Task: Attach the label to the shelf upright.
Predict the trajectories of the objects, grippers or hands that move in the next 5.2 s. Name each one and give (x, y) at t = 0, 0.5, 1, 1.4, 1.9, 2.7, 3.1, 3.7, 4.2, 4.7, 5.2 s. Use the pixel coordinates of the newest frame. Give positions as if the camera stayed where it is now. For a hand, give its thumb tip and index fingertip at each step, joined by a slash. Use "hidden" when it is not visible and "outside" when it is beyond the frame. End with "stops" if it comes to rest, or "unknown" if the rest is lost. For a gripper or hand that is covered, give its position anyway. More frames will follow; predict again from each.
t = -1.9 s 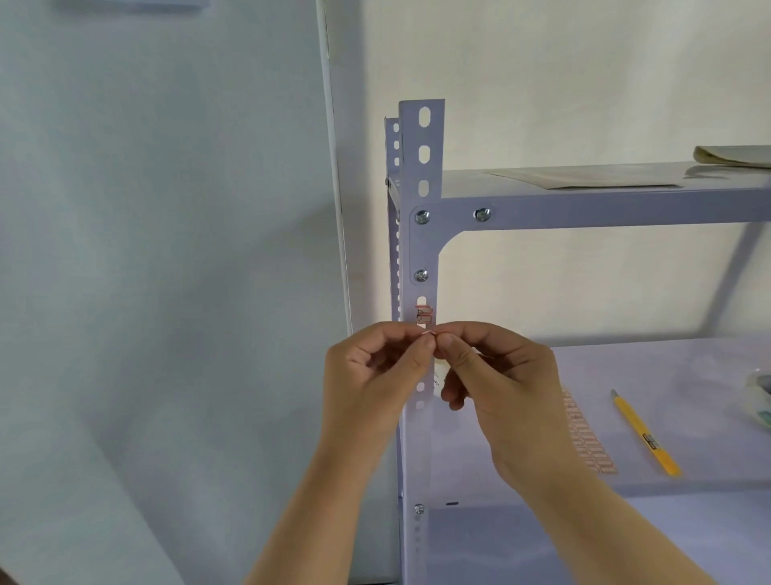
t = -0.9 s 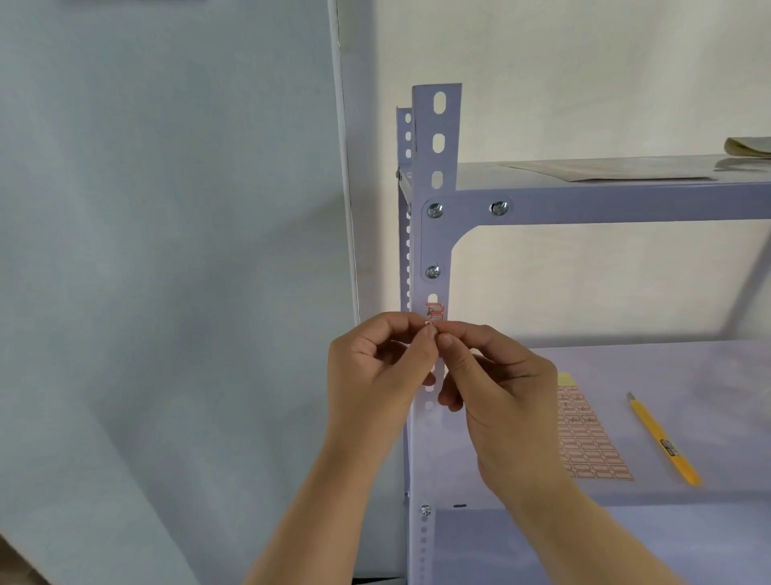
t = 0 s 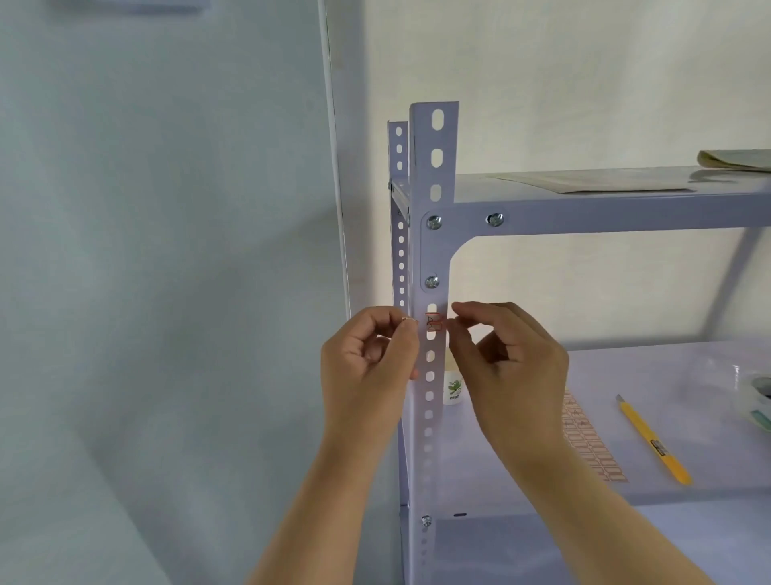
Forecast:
right hand: (451, 323)/(454, 314) (443, 317)/(448, 316) (431, 316)/(445, 312) (436, 320)/(454, 323) (436, 322)/(424, 324) (423, 318)/(433, 317) (428, 319)/(445, 322) (429, 320)/(446, 318) (428, 318)/(446, 326) (428, 320)/(439, 321) (452, 318)/(454, 310)

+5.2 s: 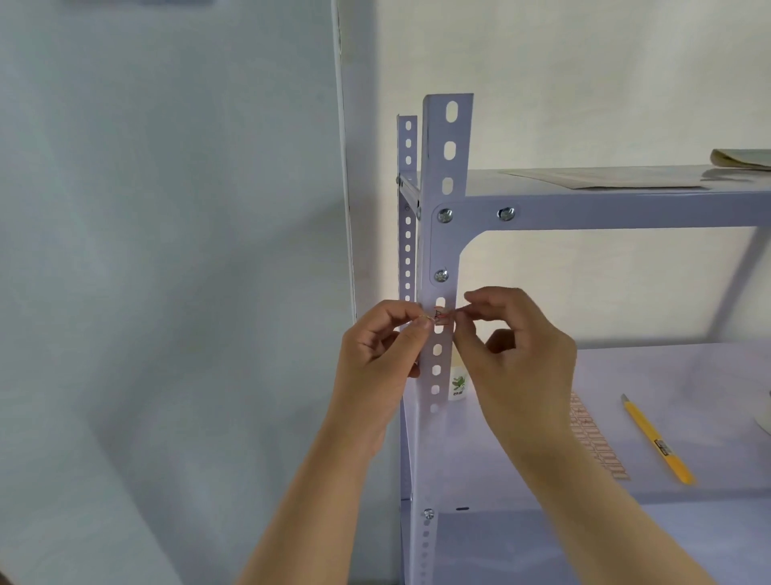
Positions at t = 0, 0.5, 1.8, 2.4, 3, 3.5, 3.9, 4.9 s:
small worn red-bordered label: (442, 317) (436, 317) (438, 319) (467, 339) (503, 334) (523, 324) (524, 325) (566, 330)
left hand: (421, 323)/(432, 326) (419, 320)/(432, 326) (422, 319)/(433, 325) (450, 337)/(460, 337) (493, 337)/(511, 333) (507, 327)/(528, 333) (511, 325)/(534, 334) (551, 329)/(575, 334)
right hand: (460, 312)/(463, 304) (455, 301)/(463, 318) (457, 323)/(456, 324) (478, 346)/(480, 345) (513, 340)/(510, 338) (532, 331)/(551, 317) (533, 336)/(533, 324) (577, 333)/(569, 334)

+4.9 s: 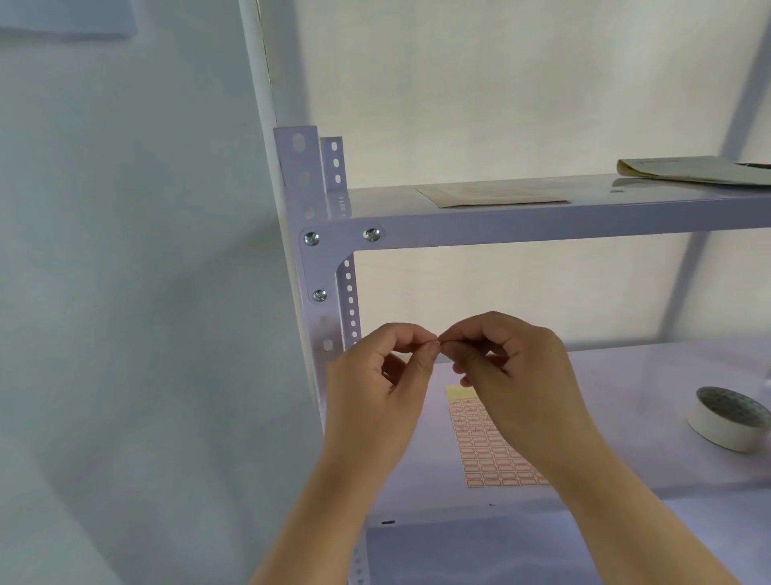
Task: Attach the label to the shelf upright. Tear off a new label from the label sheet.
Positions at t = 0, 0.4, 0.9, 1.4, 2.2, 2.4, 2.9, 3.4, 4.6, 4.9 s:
small worn red-bordered label: (438, 343) (481, 353) (491, 356) (444, 344) hidden hidden hidden hidden hidden hidden
sheet of red-bordered labels: (488, 444) (488, 444) (488, 444) (488, 444) (488, 444) (488, 444) (488, 444) (491, 450) (492, 410) (491, 410)
small fresh red-bordered label: hidden hidden hidden hidden (469, 387) (469, 387) hidden hidden (478, 338) (477, 337)
left hand: (427, 342)/(440, 347) (471, 351)/(481, 352) (481, 362)/(500, 354) (440, 344)/(452, 341) (390, 361)/(396, 370) (386, 358)/(399, 364) (457, 386)/(454, 386) (476, 410)/(453, 385) (473, 350)/(488, 348) (473, 346)/(487, 347)
right hand: (455, 345)/(440, 347) (494, 355)/(484, 354) (494, 360)/(496, 358) (453, 346)/(443, 352) (488, 345)/(480, 345) (493, 349)/(486, 349) (511, 381)/(502, 382) (510, 398)/(514, 381) (483, 340)/(487, 340) (483, 339)/(487, 340)

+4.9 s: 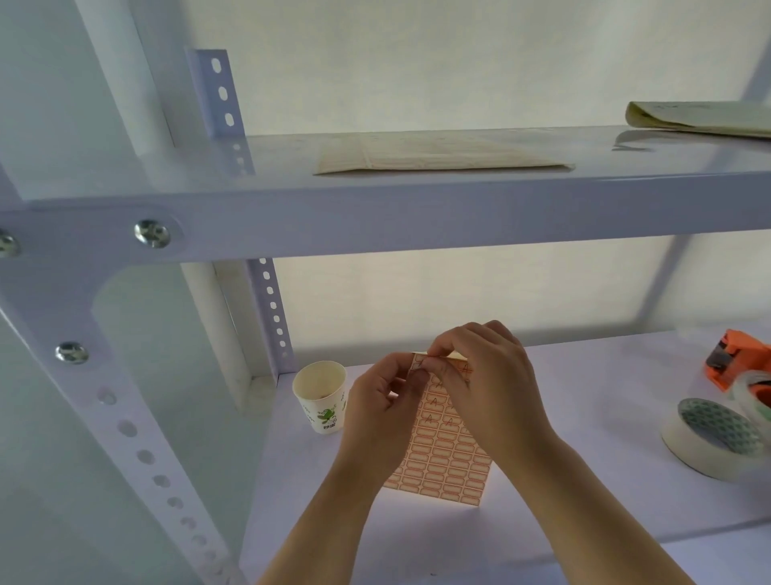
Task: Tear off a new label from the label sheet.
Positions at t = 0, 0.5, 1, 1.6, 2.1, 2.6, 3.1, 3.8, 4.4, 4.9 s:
sheet of red-bordered labels: (442, 434) (440, 431) (439, 436) (430, 379) (421, 365) (422, 367) (424, 369) (418, 376) (418, 370) (438, 381)
small fresh red-bordered label: (419, 361) (414, 360) (407, 364) (405, 372) (417, 368) (422, 369) (421, 375) (422, 374) (428, 378) (430, 371)
left hand: (418, 365)/(436, 367) (413, 370)/(433, 362) (391, 348)/(423, 370) (403, 364)/(416, 364) (412, 367)/(424, 373) (409, 373)/(425, 378) (410, 369)/(425, 389) (408, 372)/(429, 382) (396, 379)/(425, 380) (390, 359)/(422, 361)
right hand: (430, 357)/(435, 358) (427, 357)/(426, 358) (415, 368)/(414, 361) (402, 373)/(417, 375) (416, 373)/(424, 381) (420, 374)/(425, 387) (416, 374)/(426, 390) (425, 375)/(424, 390) (428, 378)/(429, 395) (440, 369)/(440, 386)

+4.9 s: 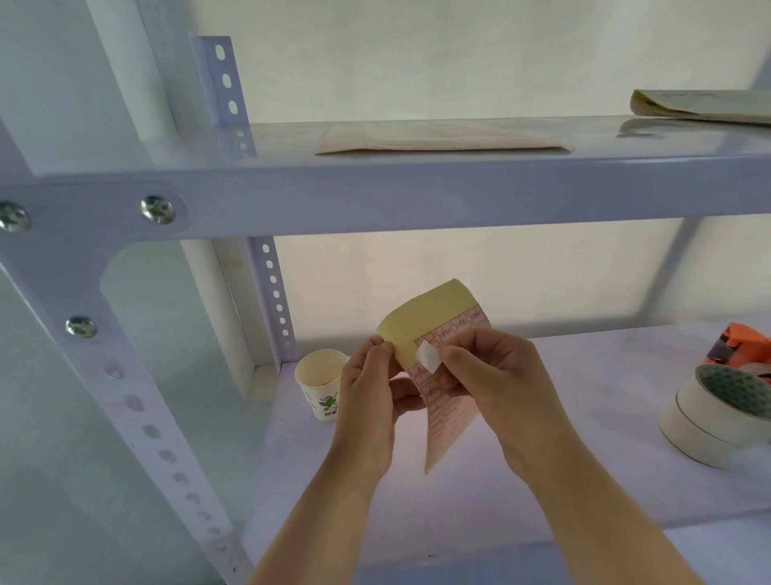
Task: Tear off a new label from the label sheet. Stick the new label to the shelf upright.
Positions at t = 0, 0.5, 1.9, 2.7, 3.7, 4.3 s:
sheet of red-bordered labels: (437, 368) (442, 451) (402, 517) stops
small fresh red-bordered label: (429, 356) (465, 379) (363, 409) (96, 430) (91, 400) (90, 393)
left hand: (390, 346)/(422, 348) (382, 377)/(386, 385) (350, 405)/(355, 413) (101, 423)/(86, 434) (99, 393)/(75, 396) (102, 374)/(56, 356)
right hand: (439, 355)/(439, 371) (478, 384)/(472, 394) (377, 408)/(362, 406) (146, 416)/(89, 435) (129, 383)/(94, 398) (114, 375)/(120, 376)

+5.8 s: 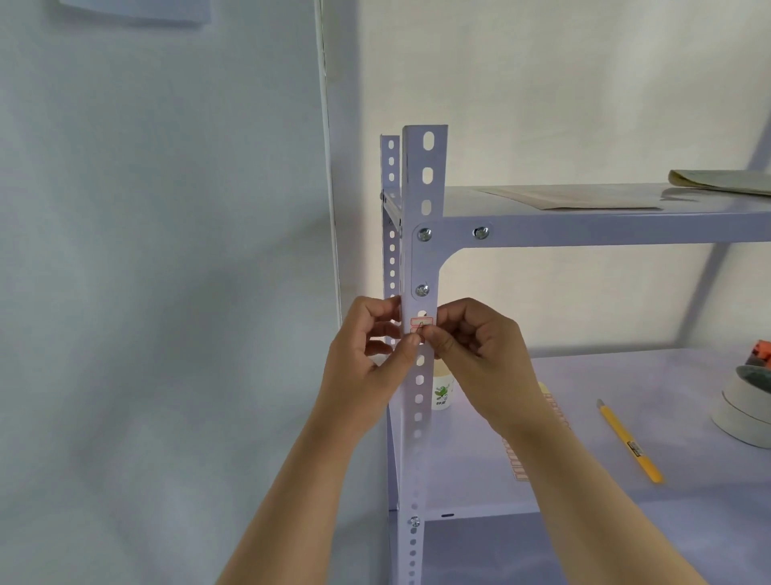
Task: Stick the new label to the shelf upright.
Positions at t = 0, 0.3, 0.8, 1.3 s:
right hand: (426, 328)/(425, 329) (427, 321)/(431, 333) (430, 324)/(428, 331) (435, 342)/(435, 335)

